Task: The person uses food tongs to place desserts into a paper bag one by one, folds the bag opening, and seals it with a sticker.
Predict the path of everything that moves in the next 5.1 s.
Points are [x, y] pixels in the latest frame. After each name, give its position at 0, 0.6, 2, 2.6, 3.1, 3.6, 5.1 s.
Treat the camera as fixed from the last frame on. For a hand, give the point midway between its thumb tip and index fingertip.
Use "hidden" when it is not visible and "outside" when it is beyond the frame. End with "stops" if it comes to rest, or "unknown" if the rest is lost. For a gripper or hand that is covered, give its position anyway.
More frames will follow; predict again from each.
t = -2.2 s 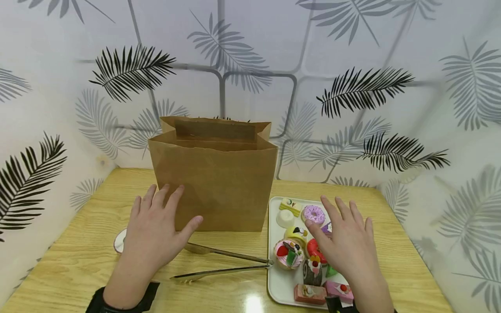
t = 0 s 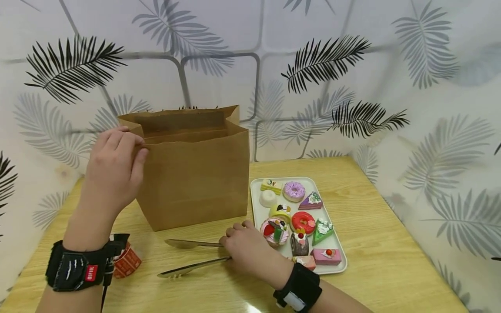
brown paper bag: [192, 170] [188, 174] [197, 193] [197, 194] [198, 195] [198, 201] [200, 203]
metal food tongs: [205, 254] [236, 246] [312, 242] [306, 237] [308, 236] [313, 221] [294, 137]
fruit-topped cupcake: [274, 231] [274, 231] [274, 231] [274, 231] [278, 228] [278, 207] [241, 119]
left hand: [153, 148] [164, 155] [216, 172] [205, 192] [207, 204] [208, 215] [207, 207]
right hand: [228, 246] [251, 242] [321, 243] [318, 242] [320, 239] [326, 227] [316, 154]

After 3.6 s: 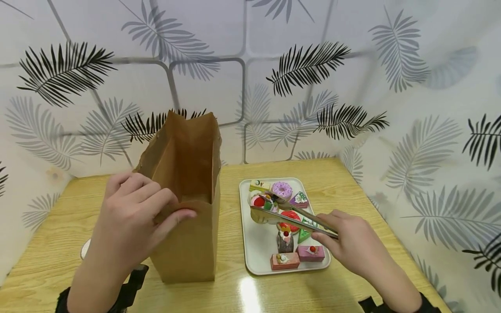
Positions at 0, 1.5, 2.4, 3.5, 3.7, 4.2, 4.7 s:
metal food tongs: [296, 217] [271, 136] [256, 141] [295, 158] [296, 166] [296, 183] [294, 197]
fruit-topped cupcake: [263, 205] [220, 118] hidden hidden hidden hidden hidden
left hand: [188, 208] [186, 201] stops
right hand: [307, 223] [291, 152] [274, 154] [308, 170] [308, 177] [308, 191] [306, 201]

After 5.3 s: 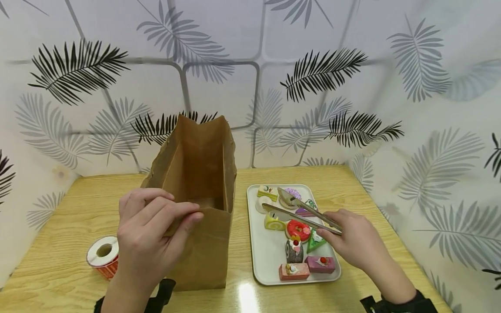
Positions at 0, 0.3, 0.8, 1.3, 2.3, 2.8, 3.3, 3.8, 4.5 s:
metal food tongs: [304, 214] [301, 217] [301, 223] [300, 223] [307, 213] [317, 195] [320, 179] [317, 163] [298, 153]
yellow roll cake: [276, 221] [276, 221] [276, 221] [274, 221] [274, 211] [281, 192] [275, 171] [262, 151] [227, 142]
right hand: [314, 219] [313, 222] [312, 226] [311, 228] [318, 218] [330, 202] [333, 189] [334, 175] [319, 169]

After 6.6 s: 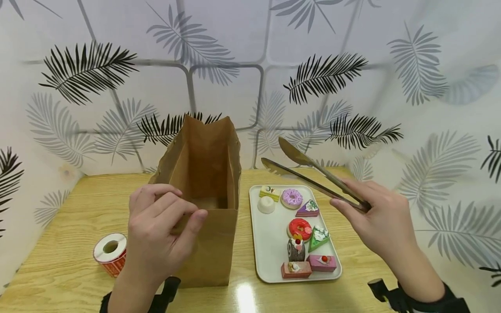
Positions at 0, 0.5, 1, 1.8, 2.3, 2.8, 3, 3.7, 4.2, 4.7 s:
metal food tongs: [318, 176] [325, 183] [327, 190] [329, 200] [331, 204] [330, 208] [330, 211] [327, 215] [326, 215] [328, 210]
right hand: [328, 189] [335, 195] [336, 201] [339, 208] [339, 212] [338, 216] [337, 218] [333, 221] [334, 221] [337, 218]

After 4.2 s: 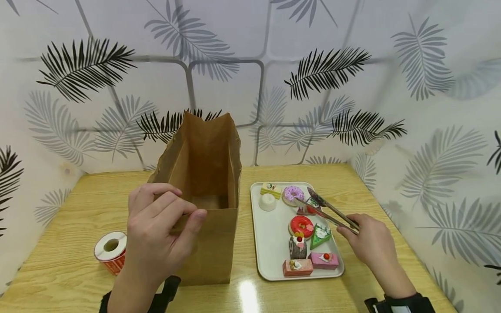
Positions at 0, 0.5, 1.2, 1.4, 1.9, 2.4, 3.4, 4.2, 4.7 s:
metal food tongs: [328, 212] [330, 208] [332, 196] [332, 194] [334, 184] [330, 169] [300, 153] [275, 153] [288, 151]
purple triangular cake slice: [310, 206] [311, 201] [310, 187] [310, 183] [305, 170] [296, 152] [256, 134] [195, 202] [195, 202]
right hand: [336, 219] [339, 216] [342, 206] [344, 203] [343, 195] [342, 183] [318, 172] [295, 174] [308, 171]

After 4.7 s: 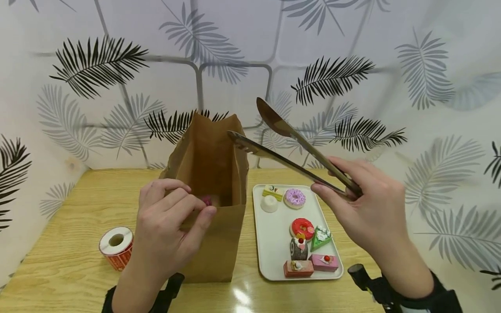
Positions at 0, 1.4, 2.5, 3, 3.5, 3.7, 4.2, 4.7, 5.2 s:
metal food tongs: [296, 153] [321, 165] [322, 175] [323, 182] [323, 186] [323, 189] [323, 196] [320, 203] [318, 206]
right hand: [314, 173] [332, 179] [332, 185] [332, 191] [331, 195] [330, 197] [330, 202] [329, 208] [326, 211]

